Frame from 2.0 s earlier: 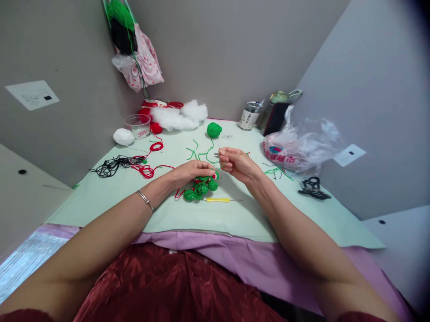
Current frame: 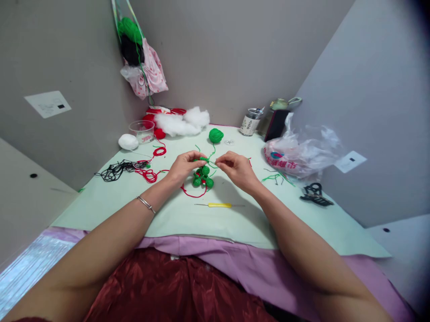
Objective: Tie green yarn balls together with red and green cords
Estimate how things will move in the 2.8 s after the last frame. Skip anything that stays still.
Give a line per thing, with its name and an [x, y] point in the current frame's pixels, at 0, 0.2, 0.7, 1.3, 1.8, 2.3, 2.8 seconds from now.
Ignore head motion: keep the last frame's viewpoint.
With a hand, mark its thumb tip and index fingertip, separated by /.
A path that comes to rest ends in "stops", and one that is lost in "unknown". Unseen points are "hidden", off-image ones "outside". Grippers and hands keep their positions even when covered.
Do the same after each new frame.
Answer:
bunch of small green yarn balls with red and green cords: [202, 176] [203, 176] [206, 179] [200, 184] [196, 190] [197, 189] [200, 188]
left hand: [209, 162]/[207, 160] [210, 163]/[207, 160] [212, 165]/[209, 163] [214, 169]/[211, 170] [218, 176]/[213, 179] [214, 172]/[213, 175] [213, 168]/[210, 170]
right hand: [217, 164]/[215, 166] [215, 164]/[215, 166] [212, 165]/[215, 167] [213, 163]/[212, 166] [222, 155]/[225, 160] [217, 164]/[214, 166] [222, 158]/[221, 164]

